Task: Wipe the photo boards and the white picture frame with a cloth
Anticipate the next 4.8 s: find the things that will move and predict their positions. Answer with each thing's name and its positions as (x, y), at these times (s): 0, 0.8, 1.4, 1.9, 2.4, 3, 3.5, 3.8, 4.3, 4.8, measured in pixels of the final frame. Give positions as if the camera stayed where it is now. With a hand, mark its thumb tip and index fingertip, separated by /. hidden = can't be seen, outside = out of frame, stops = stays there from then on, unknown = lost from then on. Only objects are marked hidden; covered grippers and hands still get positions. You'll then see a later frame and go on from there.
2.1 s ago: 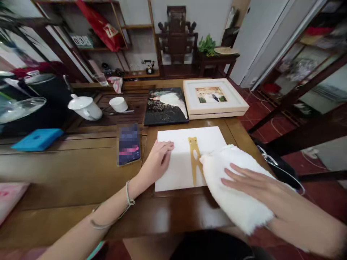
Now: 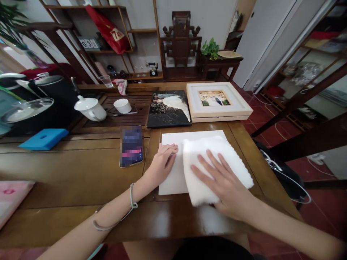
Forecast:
white fluffy cloth: (214, 168) (203, 170) (211, 141) (198, 158) (193, 186) (213, 165) (196, 149) (220, 181) (216, 137) (225, 148)
left hand: (174, 154)/(179, 155) (170, 159)/(180, 152) (174, 154)/(180, 153) (171, 155)/(180, 153) (175, 160)/(179, 149) (170, 153)/(178, 147) (171, 153)/(178, 153) (171, 154)/(178, 147) stops
right hand: (217, 192)/(191, 166) (224, 190)/(187, 184) (215, 156)/(197, 140) (197, 180)/(184, 159) (182, 207)/(173, 189) (205, 182)/(194, 164) (209, 161)/(193, 150) (225, 191)/(215, 187) (221, 153)/(202, 136) (226, 158)/(208, 140)

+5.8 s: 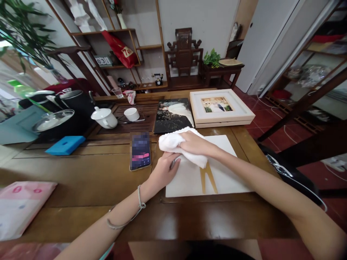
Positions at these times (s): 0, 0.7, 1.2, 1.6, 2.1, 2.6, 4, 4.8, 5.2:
white fluffy cloth: (184, 146) (197, 164) (213, 148) (211, 183) (213, 181) (213, 149) (224, 146) (225, 144) (240, 189)
left hand: (178, 159)/(184, 156) (171, 155)/(174, 139) (178, 160)/(182, 147) stops
right hand: (180, 144)/(173, 146) (191, 188)/(180, 167) (206, 162)/(195, 146) (204, 206)/(189, 187) (202, 203)/(189, 178) (214, 163)/(199, 146) (228, 149)/(215, 145) (217, 154)/(204, 137) (234, 199)/(208, 171)

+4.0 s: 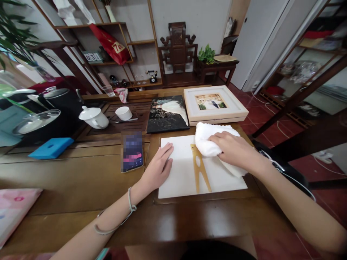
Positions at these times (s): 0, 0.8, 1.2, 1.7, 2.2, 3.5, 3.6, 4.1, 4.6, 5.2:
white fluffy cloth: (218, 144) (219, 142) (234, 187) (218, 152) (206, 156) (201, 173) (195, 180) (199, 158) (186, 150) (202, 147)
left hand: (171, 159)/(176, 148) (171, 159)/(176, 147) (171, 159)/(176, 148) (172, 159)/(176, 147) (172, 159)/(176, 147) (170, 156)/(176, 148) (169, 157)/(176, 147) (177, 164)/(177, 146) (177, 163)/(174, 148) (171, 159)/(174, 146)
right hand: (222, 147)/(209, 143) (211, 152)/(198, 135) (228, 198)/(202, 170) (208, 164)/(196, 141) (202, 168)/(185, 149) (186, 184)/(179, 166) (178, 191)/(174, 172) (195, 160)/(183, 156) (183, 156)/(173, 152) (198, 170)/(184, 154)

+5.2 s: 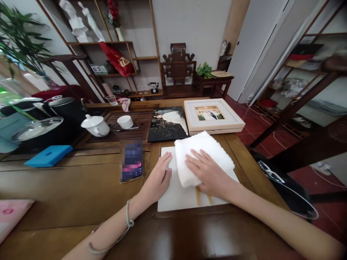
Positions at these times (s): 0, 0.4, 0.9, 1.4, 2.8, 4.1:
white fluffy cloth: (202, 157) (201, 160) (202, 169) (220, 185) (237, 199) (208, 191)
right hand: (199, 181)/(185, 164) (216, 177)/(192, 167) (215, 189)/(191, 175) (229, 199)/(205, 189) (246, 209)/(215, 196) (207, 220)/(183, 189)

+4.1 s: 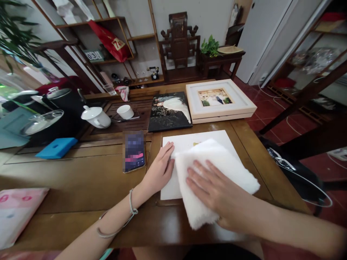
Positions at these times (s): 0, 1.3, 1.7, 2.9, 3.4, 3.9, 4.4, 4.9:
white fluffy cloth: (211, 181) (194, 205) (194, 190) (228, 192) (198, 169) (215, 141) (198, 168) (228, 185)
left hand: (172, 159)/(176, 146) (172, 160)/(176, 146) (169, 155)/(176, 146) (170, 159)/(176, 153) (170, 160)/(175, 148) stops
right hand: (210, 207)/(185, 178) (183, 227)/(173, 207) (172, 198)/(172, 181) (242, 200)/(211, 195) (196, 191)/(181, 175) (214, 154)/(199, 143) (203, 191)/(183, 178) (247, 200)/(213, 185)

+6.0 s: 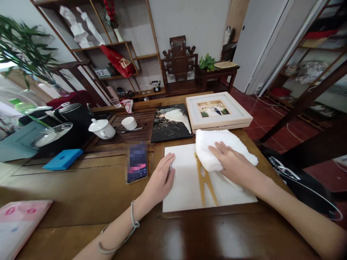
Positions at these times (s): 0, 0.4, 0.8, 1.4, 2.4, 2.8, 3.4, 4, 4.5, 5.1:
white fluffy cloth: (223, 153) (230, 191) (217, 167) (211, 150) (201, 203) (217, 153) (208, 199) (248, 214) (218, 150) (214, 156)
left hand: (173, 169)/(177, 156) (173, 169)/(177, 156) (173, 169)/(177, 157) (173, 169)/(177, 157) (171, 170)/(176, 155) (171, 168)/(177, 154) (171, 169)/(172, 151) (173, 169)/(175, 153) stops
right hand: (226, 163)/(209, 149) (247, 208)/(216, 193) (210, 189)/(194, 167) (211, 165)/(201, 148) (196, 232)/(183, 205) (215, 169)/(202, 156) (189, 215)/(185, 202) (261, 244)/(218, 218) (215, 168)/(201, 152) (207, 168)/(197, 154)

